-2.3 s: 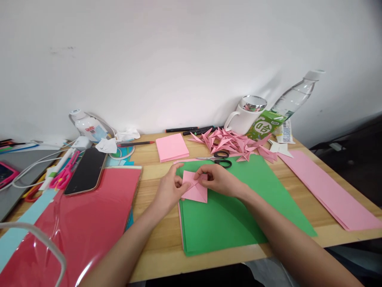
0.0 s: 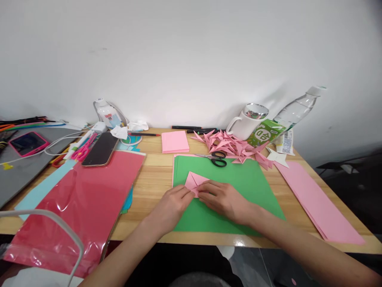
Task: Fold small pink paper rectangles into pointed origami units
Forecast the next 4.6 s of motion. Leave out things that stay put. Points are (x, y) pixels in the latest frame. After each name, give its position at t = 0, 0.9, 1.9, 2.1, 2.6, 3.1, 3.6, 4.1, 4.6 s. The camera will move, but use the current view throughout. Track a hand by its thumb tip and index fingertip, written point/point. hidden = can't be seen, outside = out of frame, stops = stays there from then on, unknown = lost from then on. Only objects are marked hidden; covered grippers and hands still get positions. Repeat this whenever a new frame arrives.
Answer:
left hand: (193, 199)/(196, 196) (188, 195)/(192, 197) (189, 190)/(193, 192) (189, 189)/(193, 192) (189, 190)/(191, 195) (216, 226)/(204, 206) (208, 218)/(199, 200) (200, 225)/(197, 209) (182, 190)/(186, 192)
right hand: (203, 199)/(200, 201) (201, 188)/(200, 190) (201, 185)/(202, 189) (201, 185)/(201, 189) (202, 185)/(192, 184) (201, 188)/(190, 187) stops

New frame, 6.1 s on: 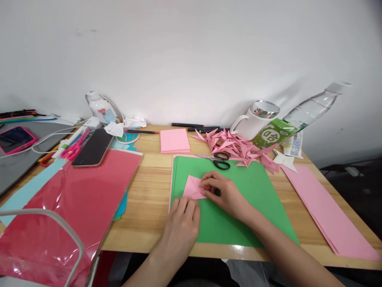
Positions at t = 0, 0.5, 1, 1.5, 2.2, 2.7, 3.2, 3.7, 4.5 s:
folded pink origami paper: (193, 188) (196, 187) (195, 187) (198, 188) (202, 199) stops
left hand: (193, 211)/(197, 203) (194, 208)/(200, 202) (193, 209)/(198, 204) (193, 208)/(196, 207) (190, 220)/(200, 210) (188, 220)/(199, 208) (192, 207)/(199, 201) (190, 202)/(195, 199) (192, 201)/(196, 196)
right hand: (203, 191)/(199, 190) (205, 189)/(205, 192) (201, 195)/(203, 197) (206, 195)/(207, 197) (202, 186)/(195, 176) (202, 190)/(195, 179) (207, 188)/(204, 185) (207, 183)/(200, 182) (206, 197)/(196, 191)

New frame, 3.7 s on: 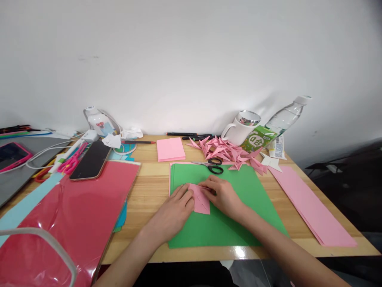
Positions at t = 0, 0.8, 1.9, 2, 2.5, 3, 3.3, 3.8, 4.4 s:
right hand: (204, 188)/(197, 188) (204, 201)/(194, 196) (206, 204)/(194, 197) (206, 204)/(194, 197) (206, 203)/(195, 197) (204, 201)/(193, 195) (204, 201)/(194, 194) (204, 202)/(194, 198) (205, 201)/(197, 200)

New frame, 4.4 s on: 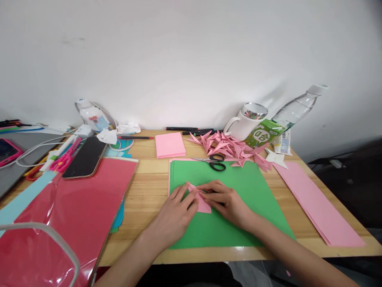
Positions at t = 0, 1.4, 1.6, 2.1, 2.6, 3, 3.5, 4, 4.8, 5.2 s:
folded pink origami paper: (202, 201) (202, 201) (202, 202) (203, 203) (203, 201) (202, 201) (203, 201) (193, 187) (199, 183) (199, 185)
left hand: (191, 211)/(198, 202) (192, 213)/(200, 202) (193, 212)/(200, 201) (192, 212)/(201, 201) (192, 211)/(198, 202) (193, 209)/(198, 201) (192, 210)/(197, 203) (171, 171)/(175, 171) (190, 168)/(190, 171) (190, 168)/(188, 174)
right hand: (206, 200)/(197, 200) (203, 192)/(184, 189) (201, 196)/(185, 187) (200, 194)/(182, 183) (201, 192)/(195, 193) (205, 197)/(197, 193) (210, 197)/(206, 196) (187, 180)/(192, 184) (190, 173)/(190, 181) (190, 174)/(191, 183)

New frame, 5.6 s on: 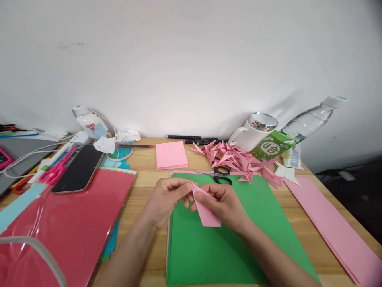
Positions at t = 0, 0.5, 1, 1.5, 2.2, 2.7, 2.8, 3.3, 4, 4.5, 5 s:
folded pink origami paper: (207, 209) (210, 216) (208, 217) (209, 220) (204, 214) (207, 217) (205, 218) (202, 210) (197, 208) (189, 197) (191, 182)
left hand: (197, 186)/(199, 191) (198, 195)/(196, 192) (197, 196)/(193, 194) (199, 202)/(187, 204) (197, 192)/(183, 199) (199, 187)/(186, 203) (198, 188)/(184, 206) (196, 186)/(188, 199) (194, 183)/(181, 197) (185, 174)/(175, 187) (197, 185)/(191, 192)
right hand: (194, 194)/(194, 204) (195, 201)/(195, 214) (193, 203)/(192, 214) (192, 205)/(193, 216) (190, 202)/(189, 212) (191, 203)/(193, 212) (191, 206)/(190, 214) (191, 199)/(192, 206) (195, 196)/(204, 202) (194, 197)/(196, 192) (199, 187)/(196, 181)

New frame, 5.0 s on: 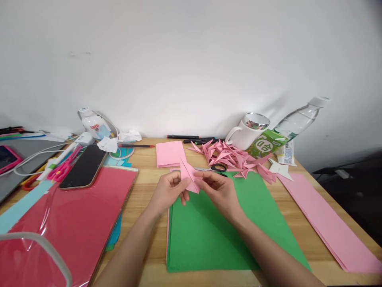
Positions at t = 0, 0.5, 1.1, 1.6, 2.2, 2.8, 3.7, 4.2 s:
folded pink origami paper: (189, 176) (190, 175) (192, 172) (192, 172) (194, 181) (193, 184) (192, 189) (192, 190)
left hand: (194, 178)/(189, 186) (194, 179)/(188, 180) (191, 181)/(193, 179) (191, 181)/(195, 178) (194, 181)/(195, 180) stops

